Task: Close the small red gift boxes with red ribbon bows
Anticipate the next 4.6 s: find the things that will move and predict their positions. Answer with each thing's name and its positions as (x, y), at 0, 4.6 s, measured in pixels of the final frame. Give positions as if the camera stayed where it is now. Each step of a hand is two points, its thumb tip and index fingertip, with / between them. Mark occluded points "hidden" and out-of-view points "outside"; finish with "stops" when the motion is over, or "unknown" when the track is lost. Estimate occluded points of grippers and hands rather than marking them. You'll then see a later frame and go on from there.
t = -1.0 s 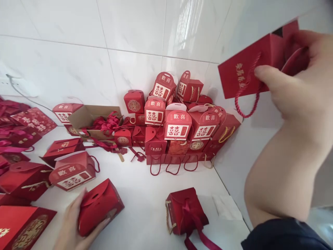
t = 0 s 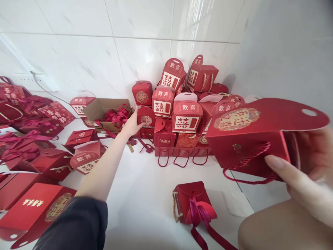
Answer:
small red box with folded flaps: (146, 117) (138, 119)

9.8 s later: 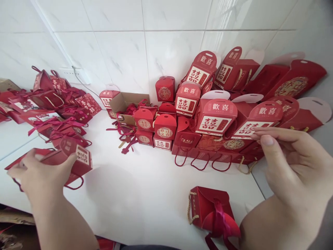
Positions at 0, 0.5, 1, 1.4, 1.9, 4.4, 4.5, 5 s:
double-happiness box with arched flaps and red cord: (67, 161) (150, 92) (149, 86) (136, 83) (154, 96) (165, 103) stops
small red box with gold emblem and red cord: (23, 160) (23, 160) (23, 160) (23, 160) (23, 160) (143, 170) (156, 161) (167, 158)
left hand: (80, 151)/(35, 149) (158, 87)/(138, 66) (156, 83)/(137, 63) (141, 79)/(121, 57) (162, 99)/(147, 80) (144, 179)/(146, 155) (158, 168)/(160, 147) (182, 160)/(185, 141)

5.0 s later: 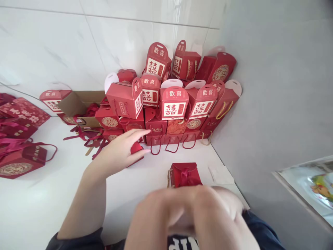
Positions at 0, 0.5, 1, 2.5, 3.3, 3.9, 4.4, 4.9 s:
small red gift box with ribbon and gold rope handle: (185, 176) (182, 167) (165, 161) (158, 162) (156, 155) (157, 156) (156, 156) (158, 160)
small red box with gold emblem and red cord: (135, 152) (129, 150) stops
left hand: (149, 149)/(150, 132) (182, 178)/(182, 152) (157, 161)/(164, 148) (149, 147)/(151, 143) (163, 131)/(158, 115) (159, 128)/(160, 122) (161, 129)/(161, 124) (164, 161)/(166, 153)

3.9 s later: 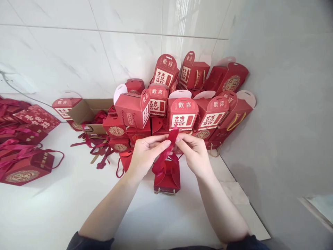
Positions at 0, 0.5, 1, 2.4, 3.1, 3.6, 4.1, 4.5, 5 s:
small red gift box with ribbon and gold rope handle: (167, 174) (167, 174) (168, 178) (175, 181) (174, 178) stops
left hand: (170, 142)/(169, 135) (171, 144)/(170, 136) (173, 177)/(174, 167) (179, 180)/(179, 177) (176, 176)/(177, 174) (177, 176)/(178, 175) (175, 174)/(176, 174) (177, 175)/(175, 171) (177, 175)/(175, 171)
right hand: (176, 138)/(169, 141) (173, 139)/(174, 151) (193, 137)/(189, 147) (193, 120)/(185, 125) (198, 128)/(188, 132) (168, 142)/(163, 141) (176, 171)/(172, 164) (179, 159)/(179, 160) (198, 157)/(197, 158)

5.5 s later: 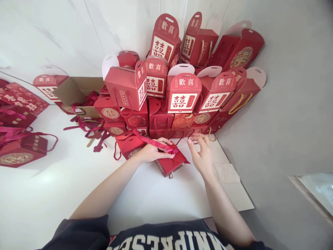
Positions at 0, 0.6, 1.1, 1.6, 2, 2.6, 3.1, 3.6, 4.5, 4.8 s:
left hand: (173, 158)/(172, 153) (173, 157)/(172, 156) (174, 155)/(169, 160) unknown
right hand: (188, 143)/(188, 142) (178, 148)/(178, 149) (156, 177)/(150, 180) (163, 159)/(161, 155) (181, 155)/(182, 155) (180, 154)/(178, 154) (174, 152)/(170, 153) (174, 153)/(171, 154) (176, 151)/(170, 147) (177, 150)/(173, 149)

